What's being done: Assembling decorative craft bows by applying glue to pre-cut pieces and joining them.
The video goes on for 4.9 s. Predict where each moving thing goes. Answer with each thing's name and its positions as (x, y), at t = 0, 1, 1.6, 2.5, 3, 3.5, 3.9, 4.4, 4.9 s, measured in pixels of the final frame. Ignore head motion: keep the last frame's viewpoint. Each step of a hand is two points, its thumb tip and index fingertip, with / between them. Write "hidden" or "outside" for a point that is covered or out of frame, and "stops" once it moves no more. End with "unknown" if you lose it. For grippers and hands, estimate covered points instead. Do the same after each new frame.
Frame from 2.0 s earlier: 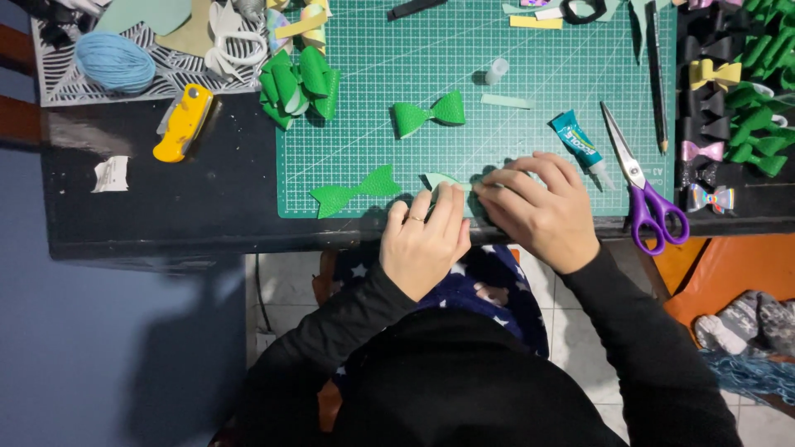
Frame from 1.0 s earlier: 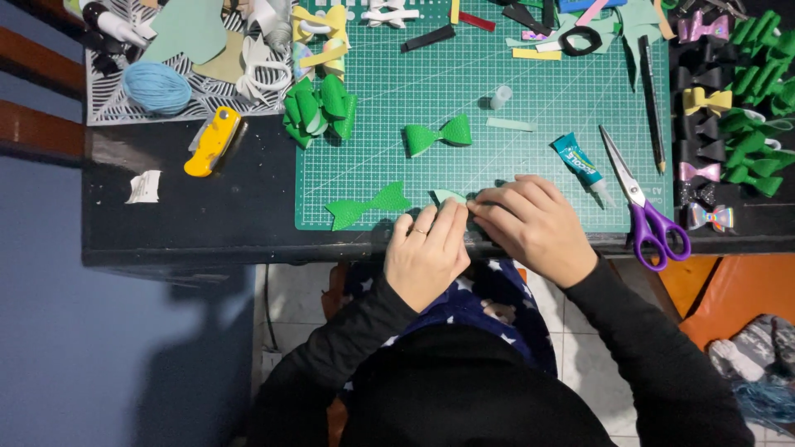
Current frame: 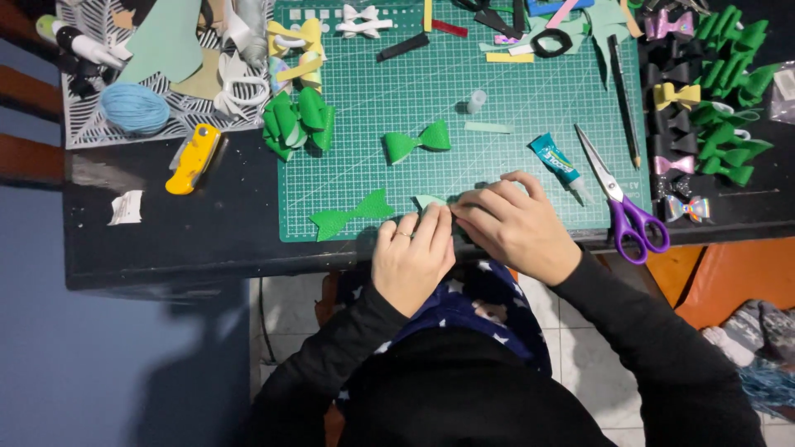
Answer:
pale green-backed layered bow: (452, 206) (451, 208) (451, 209) (453, 207) (444, 209) (422, 209) (406, 209) (386, 209) (340, 190)
flat green bow tail piece with pale back: (352, 214) (352, 214) (352, 214) (352, 214) (352, 214) (343, 209) (350, 216) (419, 164) (464, 194)
green looped bow: (416, 142) (416, 142) (416, 142) (416, 142) (416, 142) (416, 142) (416, 142) (418, 138) (447, 208)
left hand: (448, 238)/(443, 207) (447, 242)/(446, 208) (443, 245)/(442, 209) (443, 249)/(444, 206) (455, 251)/(447, 211) (464, 254)/(453, 230) (473, 258)/(453, 220) (418, 262)/(390, 211) (388, 246)/(344, 194)
right hand: (465, 226)/(461, 210) (478, 228)/(460, 208) (470, 232)/(458, 211) (477, 228)/(458, 207) (461, 217)/(466, 206) (363, 218)/(359, 188) (372, 218)/(370, 197) (434, 165)/(434, 154) (478, 217)/(480, 207)

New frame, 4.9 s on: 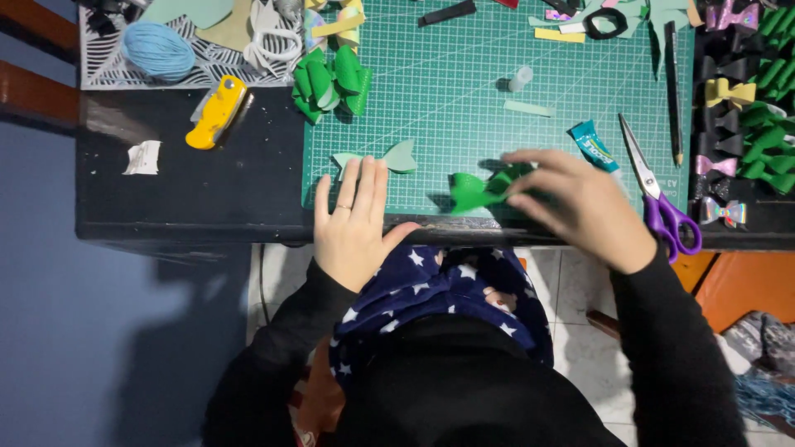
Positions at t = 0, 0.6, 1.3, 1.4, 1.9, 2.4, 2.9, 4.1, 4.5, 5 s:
flat green bow tail piece with pale back: (507, 178) (498, 149) (498, 149) (498, 149) (498, 149) (498, 149) (498, 149) (498, 149) (498, 149) (503, 154)
teal glue tube: (595, 149) (595, 149) (614, 109) (589, 111) (555, 115) (549, 114) (548, 115) (547, 129) (590, 104) (584, 140)
left hand: (416, 224)/(378, 165) (416, 218)/(380, 165) (508, 220)/(484, 156) (513, 217)/(485, 153) (516, 214)/(482, 152) (516, 211)/(485, 152) (514, 211)/(486, 153) (512, 209)/(484, 154) (508, 200)/(482, 152) (486, 166)/(477, 138)
right hand: (517, 203)/(521, 193) (591, 152)/(614, 138) (614, 112)/(617, 112) (591, 114)/(590, 108) (549, 117)/(542, 116) (538, 118)/(537, 118) (536, 121)/(536, 119) (534, 135)/(541, 129) (590, 112)/(590, 101) (585, 139)/(646, 85)

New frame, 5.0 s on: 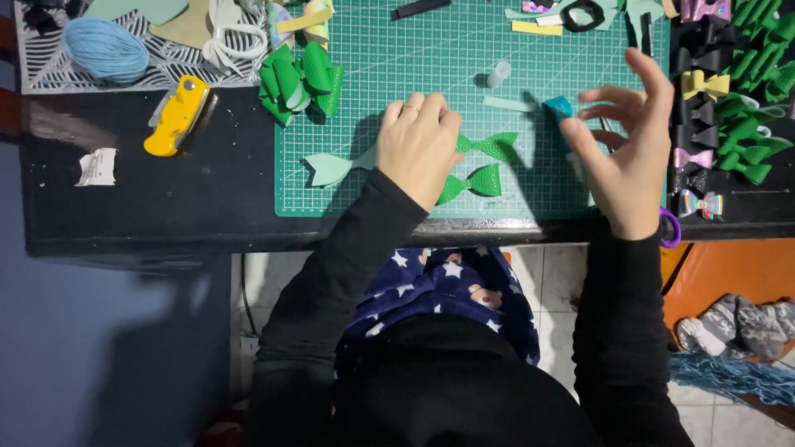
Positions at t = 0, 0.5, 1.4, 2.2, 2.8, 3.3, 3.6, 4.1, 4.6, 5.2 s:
flat green bow tail piece with pale back: (476, 145) (486, 144) (485, 181) (463, 186) (457, 191) stops
left hand: (460, 156)/(450, 128) (463, 146)/(459, 128) (434, 179)/(438, 152) (447, 188)/(436, 198) (446, 190)/(423, 200) stops
right hand: (560, 126)/(622, 67) (551, 135)/(549, 135) (512, 178)/(529, 149) (483, 186)/(493, 165) (475, 189)/(490, 169) (471, 191)/(489, 169) (470, 191)/(490, 169) (467, 192)/(481, 169) (472, 197)/(470, 184) (473, 203)/(465, 188)

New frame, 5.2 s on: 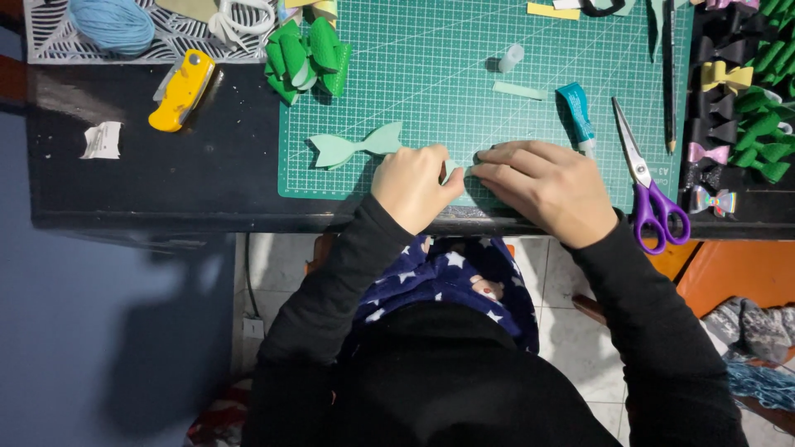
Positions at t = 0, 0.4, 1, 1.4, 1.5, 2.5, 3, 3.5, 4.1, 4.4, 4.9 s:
left hand: (462, 169)/(436, 179) (461, 170)/(436, 178) (452, 188)/(455, 172) (454, 187)/(458, 174) (454, 186)/(458, 175) (478, 205)/(466, 165) (484, 204)/(468, 160) stops
right hand: (488, 185)/(481, 169) (503, 183)/(470, 166) (504, 183)/(470, 165) (502, 187)/(470, 169) (500, 189)/(470, 169) (495, 193)/(481, 169) (493, 192)/(493, 170) (486, 189)/(489, 165) (486, 190)/(487, 151) (486, 190)/(486, 154) (490, 185)/(488, 159)

